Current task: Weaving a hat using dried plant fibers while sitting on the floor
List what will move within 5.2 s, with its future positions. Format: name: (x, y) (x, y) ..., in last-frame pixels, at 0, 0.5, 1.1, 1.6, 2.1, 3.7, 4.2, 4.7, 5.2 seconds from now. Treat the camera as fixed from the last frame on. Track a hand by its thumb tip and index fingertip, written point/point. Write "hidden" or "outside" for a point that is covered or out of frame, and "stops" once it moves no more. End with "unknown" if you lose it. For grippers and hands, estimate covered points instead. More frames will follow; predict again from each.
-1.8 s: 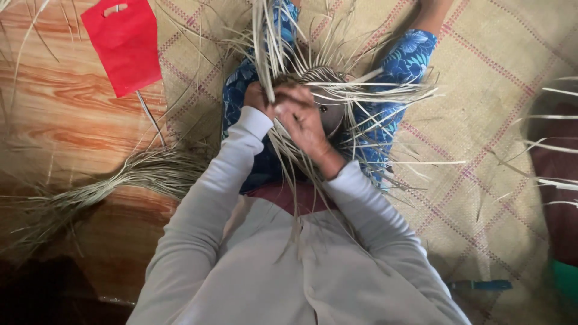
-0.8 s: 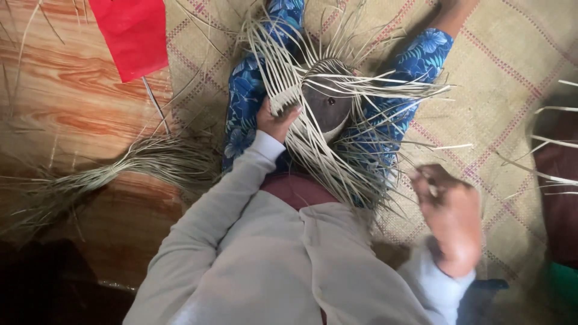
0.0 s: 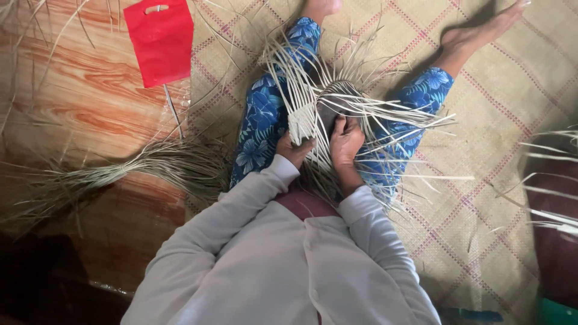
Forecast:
tied bundle of dried fibers: (128, 167) (128, 167) (128, 167) (128, 167) (128, 167) (128, 167) (128, 167) (123, 155) (119, 158)
left hand: (313, 144)/(301, 126) (304, 144)/(303, 133) (298, 163)/(291, 156) (267, 74)/(270, 64) (281, 108)/(257, 72) (273, 129)/(251, 103) (183, 170)/(187, 159) (169, 156)/(164, 138) (166, 152)/(158, 128)
right hand: (340, 115)/(340, 127) (334, 139)/(337, 136) (323, 173)/(324, 165) (320, 172)/(323, 163) (319, 175)/(323, 167) (443, 317)/(437, 318) (350, 210)/(341, 206) (342, 192)/(333, 185) (216, 145)/(206, 140)

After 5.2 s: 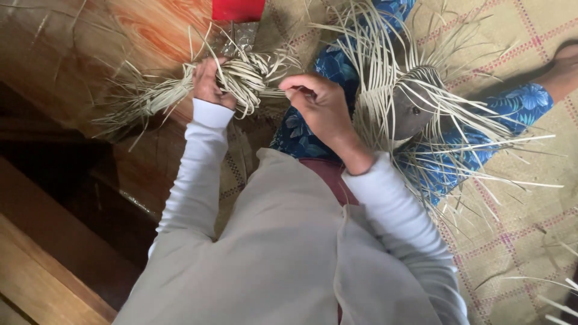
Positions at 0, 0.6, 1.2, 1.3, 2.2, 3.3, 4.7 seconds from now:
tied bundle of dried fibers: (190, 83) (190, 87) (194, 89) (194, 90) (214, 77) (220, 95) (220, 95)
single dried fiber strand: hidden hidden hidden (264, 101) hidden (387, 183) (414, 138)
left hand: (227, 89)/(226, 61) (239, 91)/(231, 66) (242, 91)/(233, 68) (243, 91)/(232, 68) (251, 97)/(252, 75) (360, 111)/(373, 113) (347, 95)/(351, 94)
right hand: (288, 97)/(280, 89) (269, 102)/(264, 90) (262, 104)/(262, 93) (265, 107)/(264, 99) unknown

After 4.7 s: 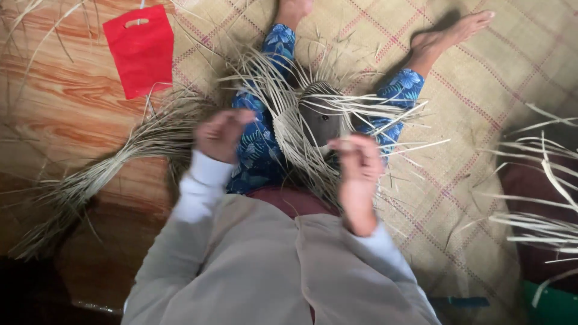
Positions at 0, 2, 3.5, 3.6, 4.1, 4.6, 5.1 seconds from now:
single dried fiber strand: (294, 131) (308, 76) (277, 118) (259, 118) (310, 139) (296, 129) (290, 76)
left hand: (236, 117)/(238, 115) (122, 137)/(121, 135) (194, 142)/(201, 141) (166, 133)/(167, 130) (304, 142)/(305, 138) (279, 130)/(283, 128) (220, 122)/(225, 120)

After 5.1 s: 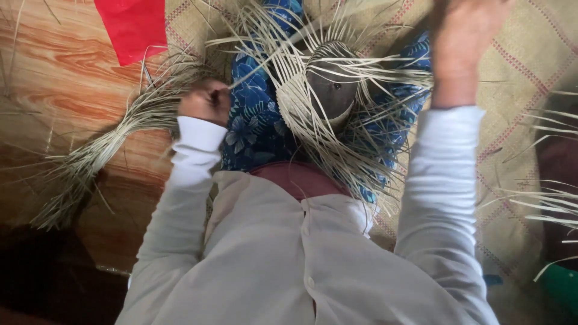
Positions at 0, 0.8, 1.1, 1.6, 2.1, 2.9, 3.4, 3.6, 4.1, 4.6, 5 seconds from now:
single dried fiber strand: (303, 34) (546, 2) (355, 24) (279, 72) (285, 68) (289, 73) (283, 70) (282, 72) (278, 74) (264, 75) (293, 98)
left hand: (221, 93)/(226, 90) (265, 87)/(259, 84) (268, 81)/(250, 72) (289, 76)/(297, 74) (311, 94)/(308, 90) (307, 96)/(305, 93) (297, 90)/(295, 90) (293, 88)/(291, 88) (278, 70)/(275, 70) (226, 54)/(229, 53) (286, 106)/(284, 93)
right hand: (420, 16)/(407, 19) (501, 42)/(508, 35) (370, 64)/(363, 62) (322, 98)/(314, 97) (321, 103)/(312, 103) (309, 106)/(303, 105) (300, 102)/(293, 108) (298, 105)/(291, 111) (296, 115)/(291, 119) (324, 118)/(313, 114) (326, 96)/(314, 94)

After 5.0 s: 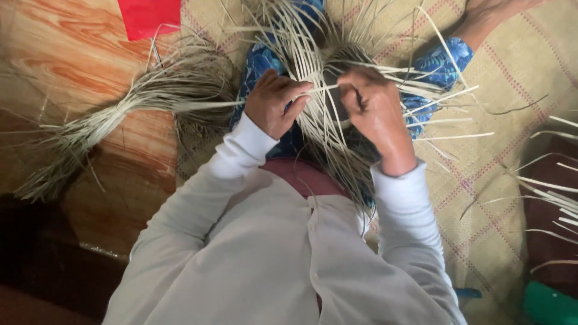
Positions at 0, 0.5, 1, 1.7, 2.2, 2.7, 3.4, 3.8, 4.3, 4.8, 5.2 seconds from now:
single dried fiber strand: (318, 89) (314, 69) (303, 74) (256, 94) (303, 73) (309, 69) (306, 71) (289, 77) hidden hidden hidden
left hand: (310, 97)/(309, 83) (302, 80)/(298, 85) (281, 89)/(280, 86) (205, 121)/(214, 121) (289, 85)/(291, 78) (294, 76)/(297, 72) (295, 81)/(293, 76) (289, 86)/(288, 82) (289, 84)/(291, 78) (292, 85)/(293, 78) (292, 80)/(291, 76)
right hand: (352, 91)/(340, 87) (337, 60)/(333, 65) (331, 62)/(328, 64) (311, 68)/(306, 68) (321, 68)/(318, 70) (326, 63)/(324, 69) (341, 107)/(337, 74) (297, 86)/(297, 85) (300, 91)/(294, 85) (282, 52)/(281, 52) (300, 85)/(298, 90)

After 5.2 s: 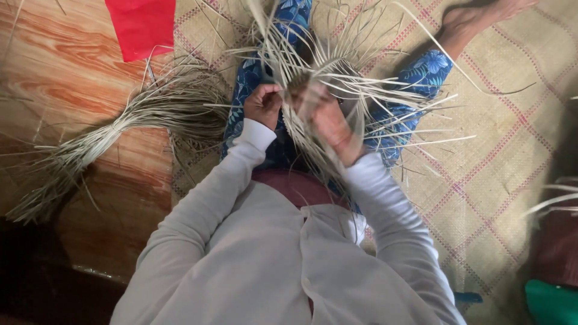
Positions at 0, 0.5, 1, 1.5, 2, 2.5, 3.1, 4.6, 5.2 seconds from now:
left hand: (281, 94)/(279, 91) (284, 94)/(282, 93) (284, 92)/(284, 94) (287, 93)/(287, 88) (285, 92)/(287, 91) (292, 91)/(292, 81) (291, 90)/(291, 91) (296, 82)/(299, 77) (300, 84)/(296, 94)
right hand: (287, 97)/(286, 102) (277, 65)/(282, 65) (289, 103)/(288, 104) (275, 63)/(271, 49) (300, 112)/(292, 99) (291, 81)/(302, 77) (299, 86)/(293, 83) (307, 95)/(305, 92) (310, 108)/(305, 104)

